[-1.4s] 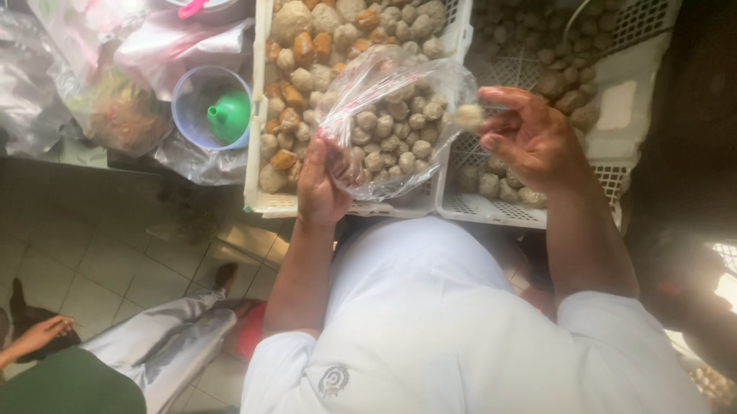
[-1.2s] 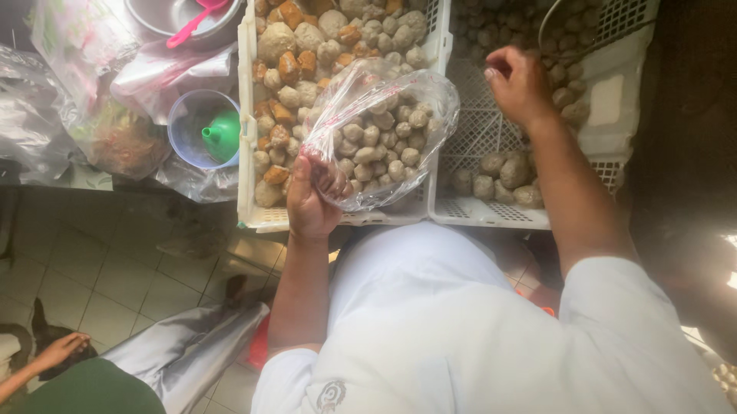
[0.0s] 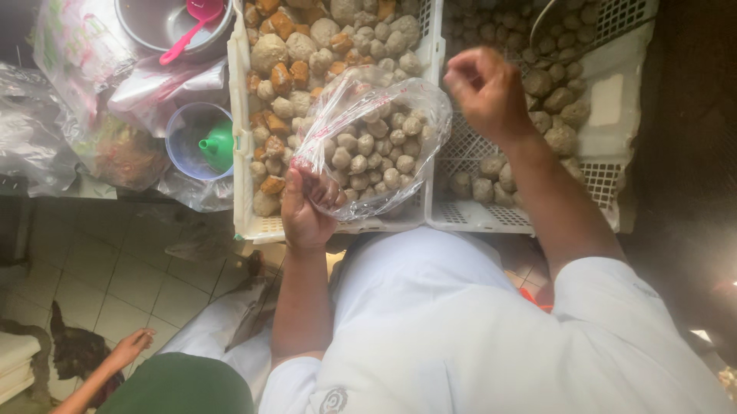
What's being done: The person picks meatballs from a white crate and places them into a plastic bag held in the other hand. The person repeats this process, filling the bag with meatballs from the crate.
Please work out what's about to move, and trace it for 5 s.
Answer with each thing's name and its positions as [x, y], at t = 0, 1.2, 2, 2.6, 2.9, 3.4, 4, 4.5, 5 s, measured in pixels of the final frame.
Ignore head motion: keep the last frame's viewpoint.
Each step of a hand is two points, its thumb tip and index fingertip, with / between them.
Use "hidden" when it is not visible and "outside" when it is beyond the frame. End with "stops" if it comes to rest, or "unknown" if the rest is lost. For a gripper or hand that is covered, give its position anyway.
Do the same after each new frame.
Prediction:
right hand: [449, 79]/[452, 70] [467, 59]/[469, 48] [519, 71]/[521, 60] [470, 55]/[471, 42] [452, 57]/[449, 49] [514, 57]/[507, 60] [482, 84]/[472, 74] [444, 135]/[447, 107] [501, 53]/[506, 41]

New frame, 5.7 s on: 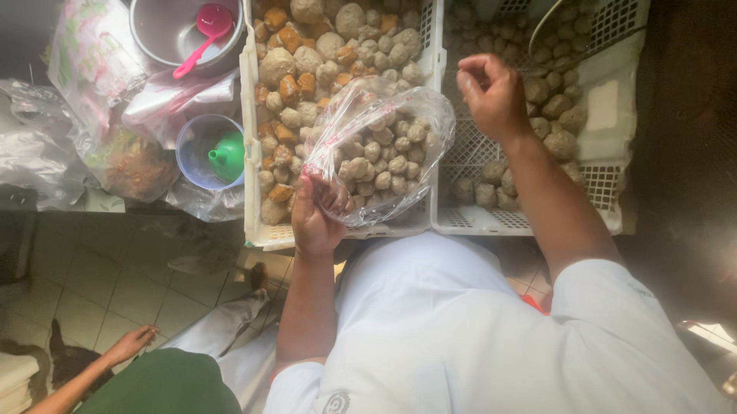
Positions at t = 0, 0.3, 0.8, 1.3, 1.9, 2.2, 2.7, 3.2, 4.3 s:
right hand: [464, 81]/[465, 71] [483, 70]/[488, 54] [454, 125]/[470, 104] [483, 56]/[482, 33] [453, 112]/[446, 99] [482, 61]/[483, 52] [492, 89]/[493, 71] [493, 42]/[495, 24] [483, 149]/[484, 134]

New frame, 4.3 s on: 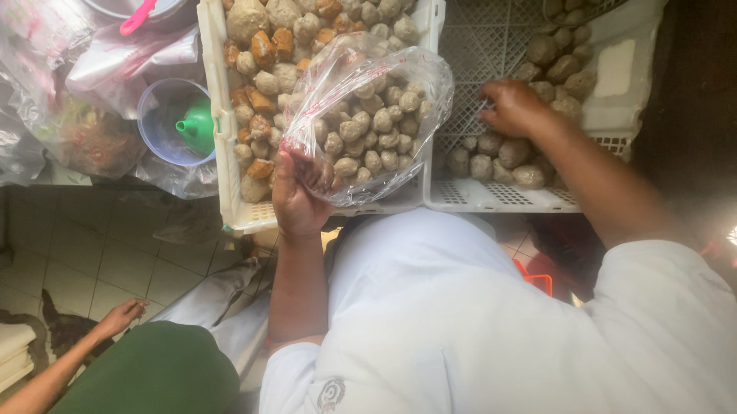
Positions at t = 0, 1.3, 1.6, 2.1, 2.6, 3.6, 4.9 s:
right hand: [481, 117]/[482, 100] [437, 25]/[434, 16] outside outside [447, 57]/[450, 45] [444, 94]/[434, 69] [437, 87]/[440, 86]

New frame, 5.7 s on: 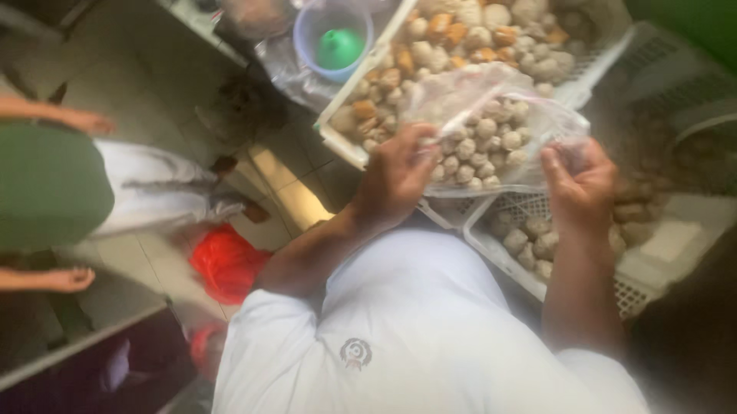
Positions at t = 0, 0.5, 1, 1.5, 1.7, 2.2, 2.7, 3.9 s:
clear plastic bag of meatballs: [489, 136] [460, 111] [284, 33] [57, 149] [123, 170] [217, 140] [190, 77] [205, 105]
left hand: [435, 155]/[441, 135] [561, 128]/[579, 74] outside outside [41, 132]/[60, 133] [177, 119]/[181, 120] [170, 85]/[180, 87] [185, 160]/[163, 162]
right hand: [545, 151]/[547, 149] [581, 170]/[583, 167] [506, 196]/[524, 187] [349, 117]/[346, 101] [294, 130]/[284, 116] [263, 117]/[262, 111] [301, 153]/[311, 156] [312, 129]/[319, 121]

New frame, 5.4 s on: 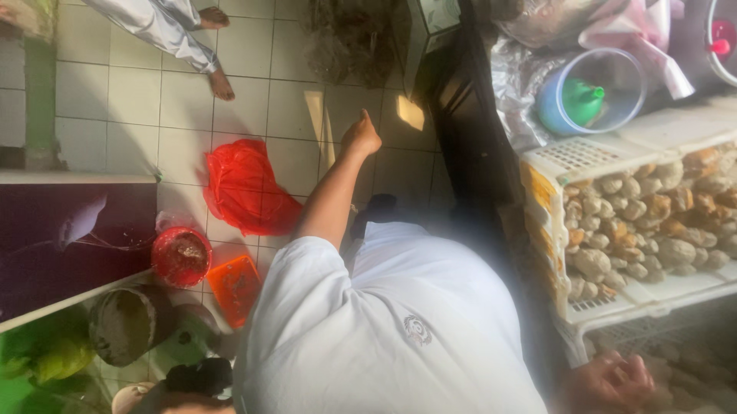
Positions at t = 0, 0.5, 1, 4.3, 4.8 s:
left hand: [369, 136]/[359, 108] [413, 159]/[396, 123] [422, 121]/[421, 80] [522, 156]/[513, 93] [510, 144]/[494, 85]

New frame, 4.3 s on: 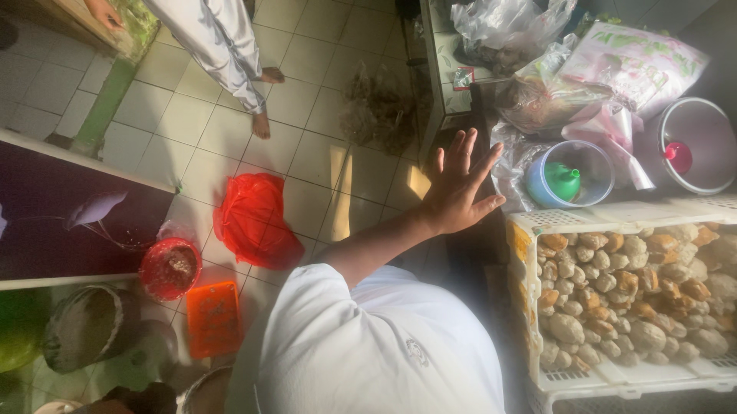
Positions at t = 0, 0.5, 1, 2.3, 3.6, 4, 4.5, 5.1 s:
large grey meatball: hidden hidden hidden hidden hidden [572, 411] outside outside
left hand: [502, 201]/[497, 145] [493, 191]/[484, 138] [499, 192]/[492, 144] [591, 258]/[619, 219] [593, 251]/[603, 214] [578, 233]/[591, 212] [595, 244]/[600, 224] [601, 247]/[602, 222]

